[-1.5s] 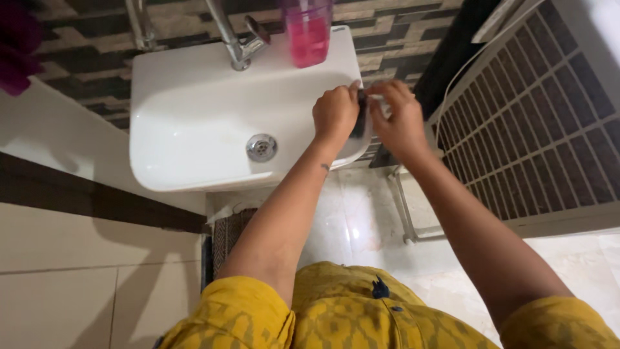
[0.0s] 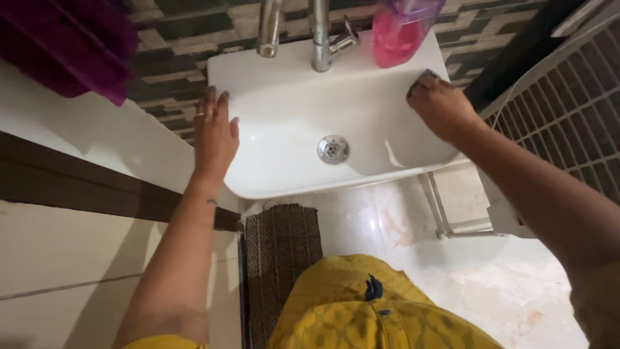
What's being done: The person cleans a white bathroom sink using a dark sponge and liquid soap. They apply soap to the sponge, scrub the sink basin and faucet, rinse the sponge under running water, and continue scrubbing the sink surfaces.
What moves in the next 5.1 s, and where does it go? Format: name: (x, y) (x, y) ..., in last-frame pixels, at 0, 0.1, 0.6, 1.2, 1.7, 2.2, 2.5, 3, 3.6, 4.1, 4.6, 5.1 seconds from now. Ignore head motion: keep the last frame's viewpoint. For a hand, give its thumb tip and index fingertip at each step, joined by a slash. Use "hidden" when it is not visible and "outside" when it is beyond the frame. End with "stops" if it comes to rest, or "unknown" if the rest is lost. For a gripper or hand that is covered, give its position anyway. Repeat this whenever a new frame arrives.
dark scouring sponge: (423, 81) (414, 79) (310, 90) (447, 103) (423, 75) (434, 89) (450, 119) (423, 75) (400, 168) (345, 173) (362, 140) (370, 132)
left hand: (237, 120)/(226, 95) (241, 118)/(222, 88) (235, 115)/(225, 86) (233, 114)/(224, 86) (238, 111)/(212, 83) stops
right hand: (425, 106)/(419, 105) (413, 100)/(411, 96) (321, 114)/(317, 109) (429, 129)/(438, 112) (433, 81)/(440, 53) (437, 102)/(459, 77) (451, 136)/(475, 115) (431, 93)/(441, 54) (397, 160)/(415, 178) (344, 170)/(355, 176) (366, 151)/(363, 128) (370, 124)/(375, 119)

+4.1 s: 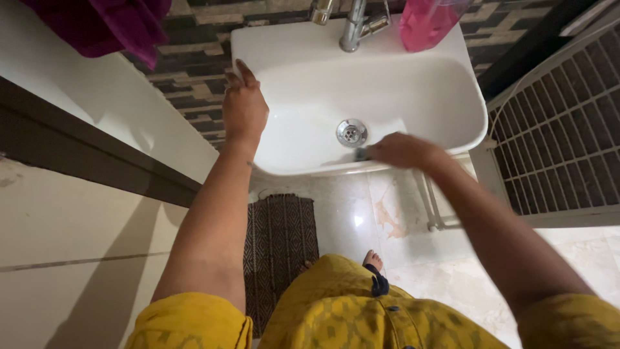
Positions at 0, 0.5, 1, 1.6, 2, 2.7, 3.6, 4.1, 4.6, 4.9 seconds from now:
dark scouring sponge: (363, 154) (376, 124) (382, 118) (371, 152) (346, 130) (339, 154) (373, 133) (336, 156) (409, 105) (292, 110)
right hand: (364, 150)/(371, 158) (380, 135)/(377, 112) (383, 109)/(388, 105) (360, 152)/(365, 154) (348, 123)/(349, 120) (344, 152)/(335, 146) (380, 142)/(373, 132) (342, 157)/(341, 159) (380, 109)/(384, 97) (306, 116)/(302, 102)

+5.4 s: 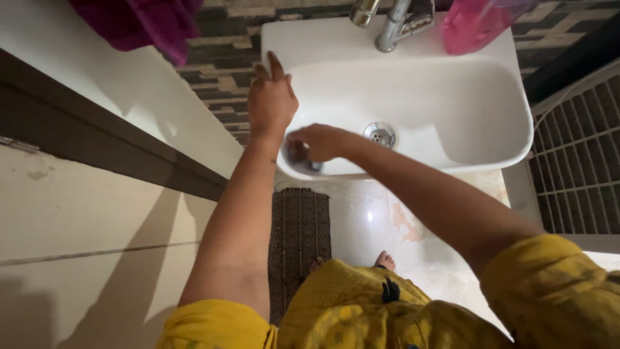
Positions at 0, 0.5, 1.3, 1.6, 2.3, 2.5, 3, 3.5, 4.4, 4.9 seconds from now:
dark scouring sponge: (303, 157) (346, 72) (293, 97) (327, 73) (426, 89) (390, 97) (368, 77) (371, 62) (284, 144) (286, 140)
left hand: (287, 76)/(269, 52) (275, 79)/(266, 47) (282, 56)/(268, 47) (286, 59)/(267, 47) (282, 58)/(268, 47) (283, 58)/(268, 48) (288, 59)/(269, 48) (284, 58)/(268, 50) (272, 82)/(274, 72) (299, 166)/(277, 178)
right hand: (313, 157)/(299, 152) (341, 94)/(342, 87) (297, 96)/(292, 91) (333, 94)/(333, 90) (427, 103)/(423, 92) (394, 108)/(389, 98) (378, 97)/(370, 73) (379, 76)/(383, 73) (290, 147)/(280, 136) (352, 173)/(354, 170)

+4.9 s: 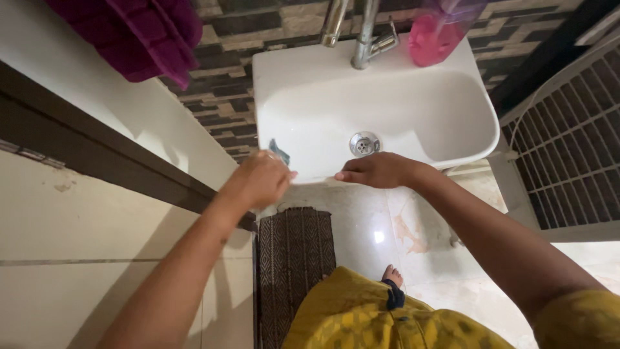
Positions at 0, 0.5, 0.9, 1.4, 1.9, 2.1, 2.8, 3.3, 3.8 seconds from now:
dark scouring sponge: (278, 153) (278, 158) (276, 107) (299, 165) (302, 133) (335, 169) (343, 157) (312, 127) (321, 173)
left hand: (291, 175)/(272, 189) (300, 178)/(283, 188) (284, 134)/(274, 120) (311, 175)/(301, 187) (294, 158)/(308, 144) (324, 181)/(334, 177) (335, 170)/(348, 164) (300, 146)/(323, 131) (314, 174)/(324, 175)
right hand: (338, 177)/(343, 176) (338, 181)/(349, 176) (336, 192)/(354, 176) (336, 196)/(350, 178) (335, 196)/(349, 178) (335, 187)/(349, 179) (376, 119)/(363, 149) (384, 114)/(367, 145) (385, 116)/(368, 148)

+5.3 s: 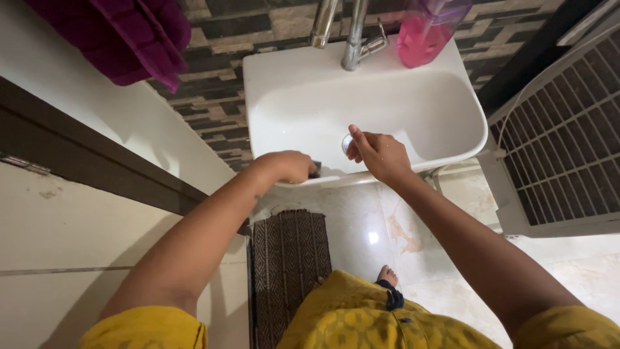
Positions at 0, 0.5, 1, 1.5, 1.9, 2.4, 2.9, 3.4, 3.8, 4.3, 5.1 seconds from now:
dark scouring sponge: (314, 169) (293, 121) (268, 161) (350, 168) (313, 177) (387, 168) (308, 175) (401, 153) (341, 169) (395, 160) (409, 155)
left hand: (303, 177)/(315, 174) (295, 139)/(299, 123) (297, 176)/(288, 185) (350, 169)/(344, 178) (310, 175)/(315, 172) (283, 132)/(283, 133) (271, 126)/(280, 130) (270, 127)/(280, 129) (273, 128)/(278, 132) (269, 126)/(274, 128) (286, 148)/(287, 148)
right hand: (353, 126)/(352, 158) (350, 129)/(351, 159) (350, 128)/(351, 158) (361, 118)/(356, 146) (326, 165)/(321, 163) (388, 163)/(380, 161) (300, 187)/(302, 185) (387, 164)/(396, 164) (328, 183)/(342, 182) (379, 174)/(405, 174) (407, 162)/(405, 159)

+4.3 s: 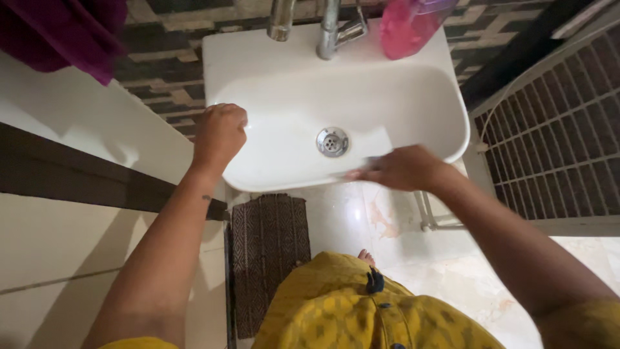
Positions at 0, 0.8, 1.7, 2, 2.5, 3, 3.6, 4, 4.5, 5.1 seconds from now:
dark scouring sponge: (372, 165) (388, 157) (436, 135) (404, 90) (419, 96) (435, 89) (431, 54) (444, 54) (456, 34) (446, 62)
left hand: (236, 122)/(243, 125) (256, 146)/(258, 146) (235, 138)/(208, 116) (232, 138)/(205, 116) (231, 139)/(204, 116) (286, 118)/(283, 88) (383, 86)/(378, 50) (351, 114)/(342, 90) (303, 128)/(298, 111) (357, 140)/(353, 120)
right hand: (354, 181)/(382, 179) (386, 166)/(384, 160) (432, 157)/(450, 158) (422, 123)/(405, 101) (422, 131)/(430, 83) (416, 142)/(434, 90) (418, 79)/(438, 34) (424, 88)/(452, 43) (428, 86)/(461, 32) (425, 74)/(443, 53)

